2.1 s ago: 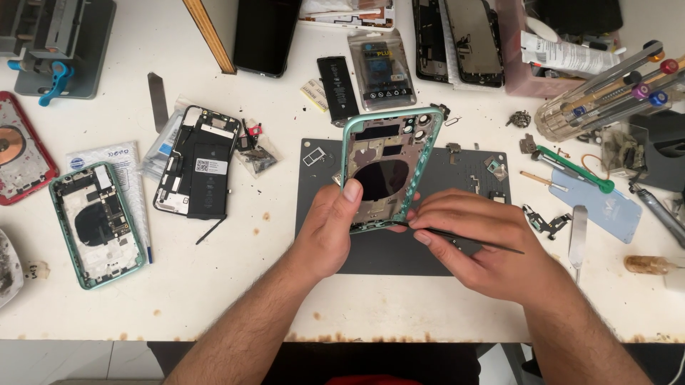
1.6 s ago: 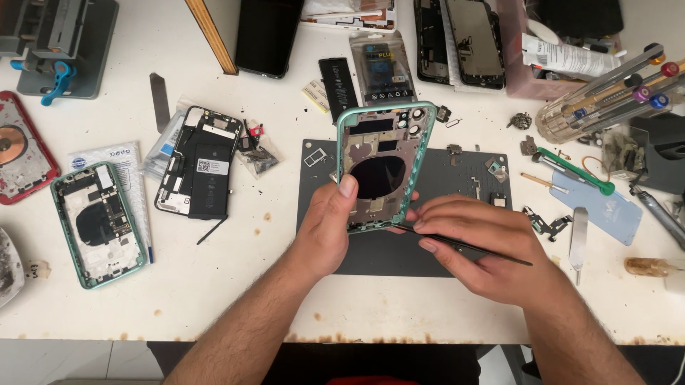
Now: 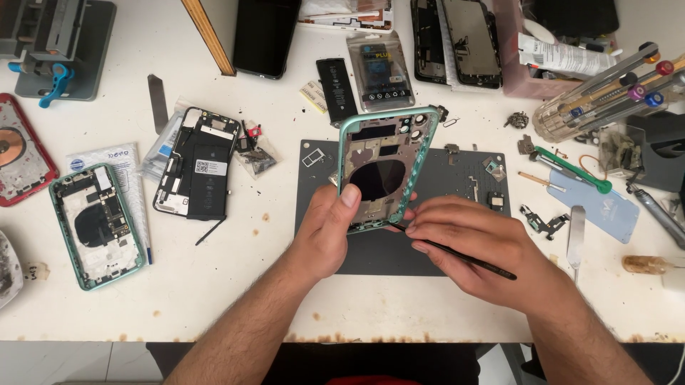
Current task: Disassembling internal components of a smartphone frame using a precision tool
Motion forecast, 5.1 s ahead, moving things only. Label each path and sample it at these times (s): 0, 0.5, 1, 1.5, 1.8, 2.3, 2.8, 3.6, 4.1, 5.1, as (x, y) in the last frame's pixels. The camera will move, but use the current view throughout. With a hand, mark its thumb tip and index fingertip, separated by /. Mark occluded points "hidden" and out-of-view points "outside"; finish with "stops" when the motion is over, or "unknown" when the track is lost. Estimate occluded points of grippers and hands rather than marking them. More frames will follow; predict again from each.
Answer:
mint green empty phone frame: (383, 170) (381, 170) (381, 171) (384, 176) (385, 176) (385, 179) (385, 180) (390, 185) stops
black precision tweezers: (454, 252) (451, 253) (451, 260) (451, 261) (450, 260) (452, 259) (451, 267) (454, 251) (455, 240) (455, 243)
left hand: (349, 192)/(326, 216) (354, 184)/(405, 190) (348, 193)/(325, 216) (353, 206)/(329, 219) (353, 205)/(327, 218) (362, 216)/(386, 219) (361, 221)/(385, 209) (357, 226)/(388, 222) (357, 222)/(396, 224) (359, 223)/(391, 223)
right hand: (419, 248)/(412, 235) (418, 249)/(411, 234) (419, 257)/(410, 242) (420, 257)/(411, 239) (420, 255)/(409, 239) (421, 256)/(411, 240) (417, 263)/(409, 247) (417, 253)/(409, 233) (420, 245)/(410, 229) (420, 247)/(411, 233)

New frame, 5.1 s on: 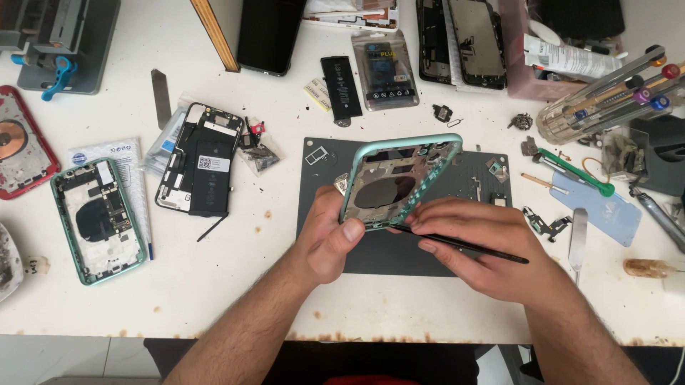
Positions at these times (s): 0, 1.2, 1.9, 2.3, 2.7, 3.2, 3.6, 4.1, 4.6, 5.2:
mint green empty phone frame: (395, 183) (396, 183) (391, 179) (394, 181) (393, 179) (389, 177) (383, 175) (385, 175) (385, 179) (383, 166)
black precision tweezers: (458, 243) (457, 247) (453, 255) (454, 253) (453, 252) (451, 255) (454, 257) (451, 255) (449, 256) (443, 245)
left hand: (363, 221)/(394, 222) (362, 220)/(388, 228) (345, 203)/(325, 228) (352, 200)/(409, 208) (352, 200)/(411, 211) (347, 196)/(408, 194) (340, 192)/(407, 199) (343, 195)/(408, 199) (341, 197)/(407, 206) (336, 167)/(406, 181)
right hand: (423, 247)/(415, 232) (423, 248)/(414, 235) (417, 251)/(409, 237) (421, 241)/(416, 231) (419, 238)/(415, 230) (416, 240)/(413, 233) (421, 241)/(414, 234) (420, 239)/(416, 233) (413, 235)/(412, 235) (417, 231)/(413, 226)

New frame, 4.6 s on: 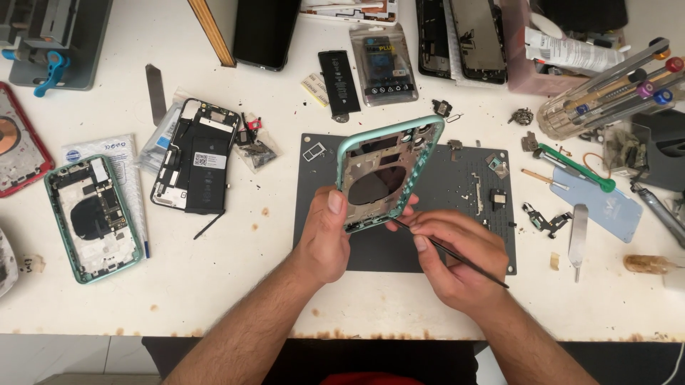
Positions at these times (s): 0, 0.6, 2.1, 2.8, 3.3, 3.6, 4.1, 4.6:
black precision tweezers: (449, 252) (443, 241) (433, 246) (426, 246) (422, 253) (415, 261) stops
left hand: (338, 193)/(406, 202) (334, 162)/(405, 176) (351, 165)/(399, 158) (356, 161)/(406, 170) (356, 160)/(407, 166) (359, 157)/(406, 161) stops
right hand: (412, 232)/(411, 232) (417, 228)/(413, 222) (410, 230)/(407, 223) (405, 233)/(400, 226) (401, 238)/(396, 231) (396, 243)/(387, 237) stops

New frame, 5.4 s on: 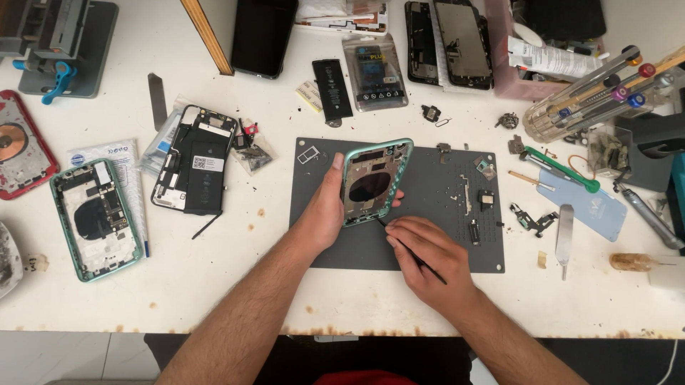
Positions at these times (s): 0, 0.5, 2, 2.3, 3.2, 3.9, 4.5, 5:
mint green empty phone frame: (374, 182) (373, 182) (336, 159) (351, 167) stops
black precision tweezers: (412, 251) (411, 252) (427, 132) (424, 130) (417, 129) stops
tiny black phone component: hidden hidden (398, 199) (398, 199) hidden (410, 195) (413, 202) (418, 189)
left hand: (346, 163)/(396, 169) (347, 164)/(393, 167) (300, 140)/(365, 142) (322, 139)/(375, 150) (332, 135)/(368, 145) (330, 134)/(365, 145) (332, 130)/(354, 144) (332, 132)/(353, 145)
right hand: (389, 238)/(385, 232) (391, 238)/(385, 233) (433, 142)/(429, 131) (418, 138)/(411, 129) (403, 202)/(403, 200) (415, 196)/(410, 185) (420, 206)/(420, 192) (423, 193)/(409, 178)

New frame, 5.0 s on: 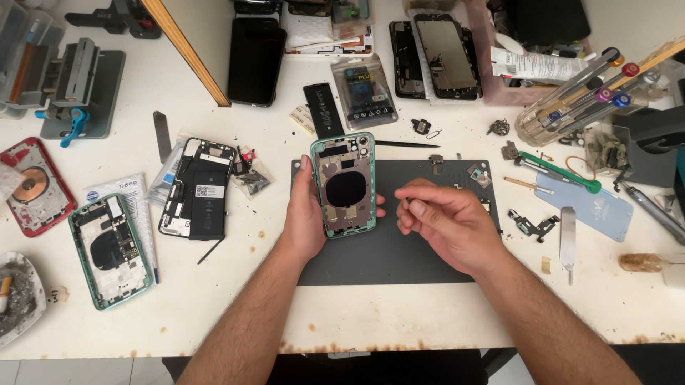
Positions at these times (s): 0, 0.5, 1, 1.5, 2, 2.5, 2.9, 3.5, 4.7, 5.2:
tiny black phone component: (407, 203) (406, 205) (407, 204) (376, 224) (360, 228) (360, 226) (358, 226) (358, 226) hidden hidden
left hand: (317, 156)/(344, 164) (317, 158)/(349, 162) (317, 160)/(353, 162) (319, 162)/(359, 162) (323, 166)/(368, 164) (323, 168)/(370, 169) (331, 169)/(366, 161) (328, 170)/(365, 164) (324, 165)/(367, 166) (325, 162)/(362, 153)
right hand: (413, 207)/(397, 193) (415, 209)/(406, 195) (416, 210)/(409, 196) (380, 232)/(377, 225) (373, 227)/(364, 226) stops

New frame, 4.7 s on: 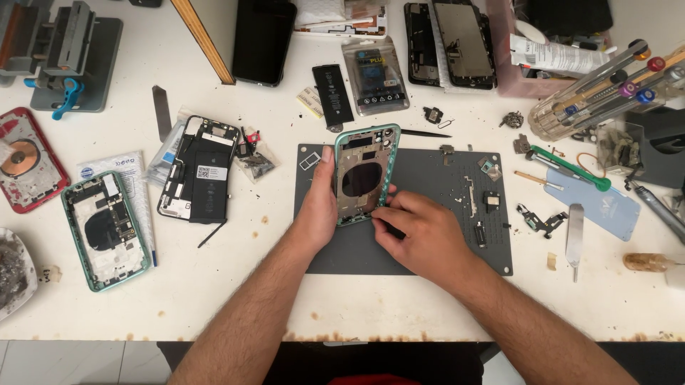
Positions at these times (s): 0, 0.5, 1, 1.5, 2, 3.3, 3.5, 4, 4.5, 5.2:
left hand: (338, 149)/(381, 152) (341, 146)/(377, 138) (341, 150)/(383, 149) (342, 150)/(383, 149) (339, 151)/(385, 154) (341, 150)/(376, 138) (340, 153)/(381, 148) (341, 149)/(383, 158) stops
right hand: (377, 217)/(374, 215) (378, 217)/(374, 215) (379, 220)/(377, 219) (378, 216)/(372, 214) (379, 216)/(378, 216) (377, 216)/(380, 213) (378, 216)/(380, 215) (377, 221)/(378, 220) (376, 224)/(377, 217) (431, 146)/(422, 131)

